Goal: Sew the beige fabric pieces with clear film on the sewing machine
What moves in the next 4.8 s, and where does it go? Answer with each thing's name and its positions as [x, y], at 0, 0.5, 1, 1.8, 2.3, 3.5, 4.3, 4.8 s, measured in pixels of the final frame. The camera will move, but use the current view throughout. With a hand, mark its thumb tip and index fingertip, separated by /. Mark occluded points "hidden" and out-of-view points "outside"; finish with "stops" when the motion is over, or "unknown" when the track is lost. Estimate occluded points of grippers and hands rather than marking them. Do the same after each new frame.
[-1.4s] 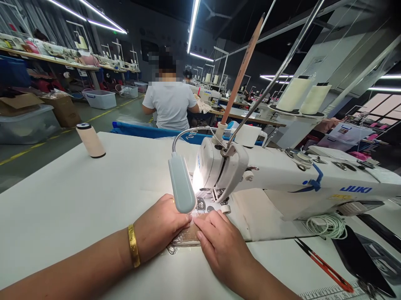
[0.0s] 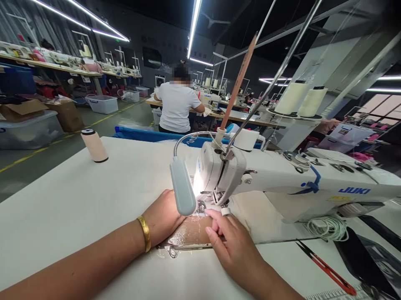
sheer beige fabric piece: hidden [252, 218] [228, 259] [213, 277] [197, 299] [183, 262] [188, 261] [193, 251]
right hand: [210, 227]/[201, 215] [253, 229]/[248, 217] [243, 247]/[236, 249] [209, 279]/[202, 237] [229, 294]/outside [191, 252]/[187, 232] [198, 249]/[206, 246] [199, 235]/[203, 237]

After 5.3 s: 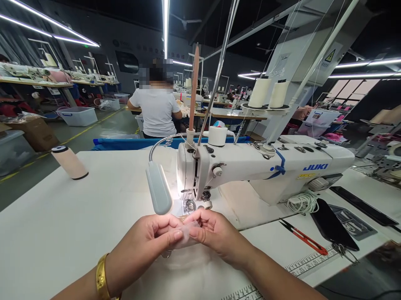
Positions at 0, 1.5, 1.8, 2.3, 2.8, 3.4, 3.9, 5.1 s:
sheer beige fabric piece: [185, 242] [186, 241] [182, 271] [180, 238] [179, 234] [186, 233] [184, 229] [185, 227]
left hand: [190, 230]/[182, 244] [186, 223]/[173, 244] [177, 248]/[164, 272] [185, 218]/[171, 217] [181, 210]/[170, 212] [180, 232]/[184, 227] [179, 226]/[184, 212] unknown
right hand: [187, 233]/[184, 226] [194, 219]/[197, 226] [191, 252]/[202, 256] [198, 240]/[203, 247] [198, 233]/[187, 238] [198, 234]/[185, 234] stops

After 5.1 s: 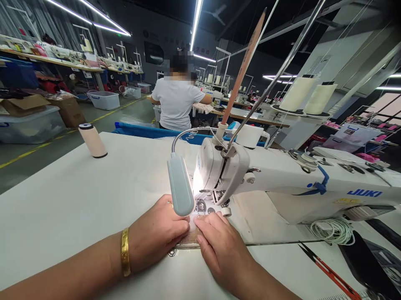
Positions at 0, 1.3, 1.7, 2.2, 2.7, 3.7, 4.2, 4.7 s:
sheer beige fabric piece: [192, 225] [193, 222] [192, 220] [192, 218] [193, 218] [194, 213] [180, 181] [172, 150]
right hand: [204, 234]/[193, 232] [206, 239]/[191, 237] [206, 234]/[192, 231] [208, 230]/[194, 228] [207, 229]/[194, 226] [211, 219]/[201, 207] [210, 224]/[205, 211] [208, 223]/[205, 214]

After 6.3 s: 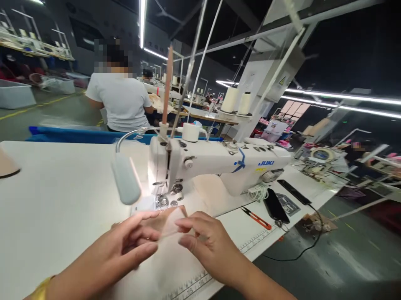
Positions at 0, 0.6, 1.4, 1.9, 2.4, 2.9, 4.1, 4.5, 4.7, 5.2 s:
sheer beige fabric piece: [172, 229] [164, 241] [166, 235] [166, 265] [138, 250] [141, 244] [135, 251] [145, 242] [144, 239] [152, 234]
right hand: [186, 226]/[179, 223] [185, 233]/[186, 245] [179, 259]/[177, 239] [169, 291]/[170, 246] [137, 240]/[149, 244] [145, 233]/[154, 236] [153, 257]/[161, 261] [169, 232]/[158, 237] [170, 233]/[161, 242] [171, 233]/[159, 239]

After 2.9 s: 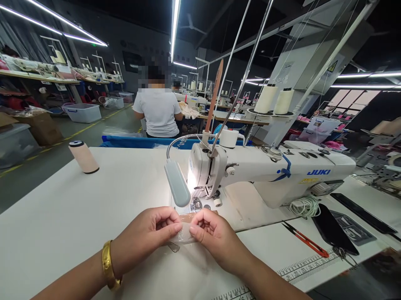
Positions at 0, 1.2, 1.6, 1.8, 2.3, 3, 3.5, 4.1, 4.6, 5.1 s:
sheer beige fabric piece: [185, 238] [179, 243] [185, 236] [184, 233] [190, 230] [189, 225] [189, 224] [189, 223] [191, 220] [191, 219]
left hand: [185, 225]/[177, 236] [186, 223]/[176, 225] [192, 217]/[181, 214] [185, 205]/[181, 211] [183, 222]/[188, 219] [187, 215]/[189, 209] [186, 215]/[188, 210] [185, 216]/[189, 210] [186, 220]/[189, 231] [185, 221]/[190, 232]
right hand: [188, 228]/[194, 233] [193, 252]/[202, 258] [206, 231]/[197, 234] [207, 232]/[198, 239] [208, 232]/[197, 236] [203, 229]/[196, 233] [202, 230]/[193, 228] [202, 230]/[193, 227] [201, 230]/[193, 226] [203, 228]/[195, 232]

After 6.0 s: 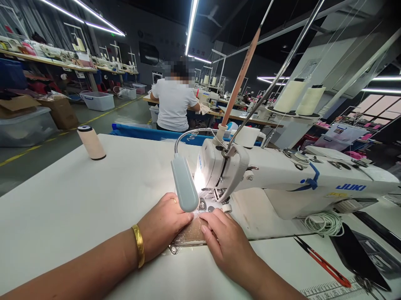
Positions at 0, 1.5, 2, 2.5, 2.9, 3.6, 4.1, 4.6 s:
sheer beige fabric piece: [196, 214] [183, 196] [178, 193] [180, 190] [181, 187] hidden hidden hidden
sheer beige fabric piece: hidden hidden hidden [251, 202] [258, 206] [203, 228] [196, 234] [192, 292]
left hand: [187, 217]/[190, 225] [187, 203]/[185, 202] [180, 200]/[180, 203] unknown
right hand: [208, 224]/[198, 221] [213, 221]/[208, 211] [220, 236]/[210, 235] [259, 212]/[257, 216] [267, 211]/[260, 211] [227, 243]/[217, 239] [214, 230]/[214, 234] outside

